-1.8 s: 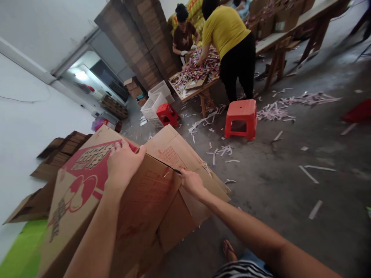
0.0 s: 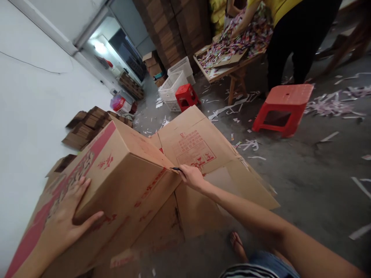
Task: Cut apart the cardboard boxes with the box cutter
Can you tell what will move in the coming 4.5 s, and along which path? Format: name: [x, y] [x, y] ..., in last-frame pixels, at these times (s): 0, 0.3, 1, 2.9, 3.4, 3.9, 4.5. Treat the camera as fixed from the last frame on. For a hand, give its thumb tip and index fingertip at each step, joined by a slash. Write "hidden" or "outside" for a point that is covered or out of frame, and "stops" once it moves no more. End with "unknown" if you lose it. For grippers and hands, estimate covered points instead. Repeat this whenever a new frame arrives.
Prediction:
black box cutter: [179, 170] [173, 172] [177, 182] hidden outside outside [136, 220]
large cardboard box with red print: [107, 197] [103, 196] [95, 217] outside outside outside outside
left hand: [98, 206]/[89, 180] [98, 207]/[89, 180] [86, 230]/[71, 197] outside outside outside [45, 251]/[37, 219]
right hand: [178, 171]/[179, 172] [173, 172]/[173, 173] [176, 186]/[175, 189] unknown

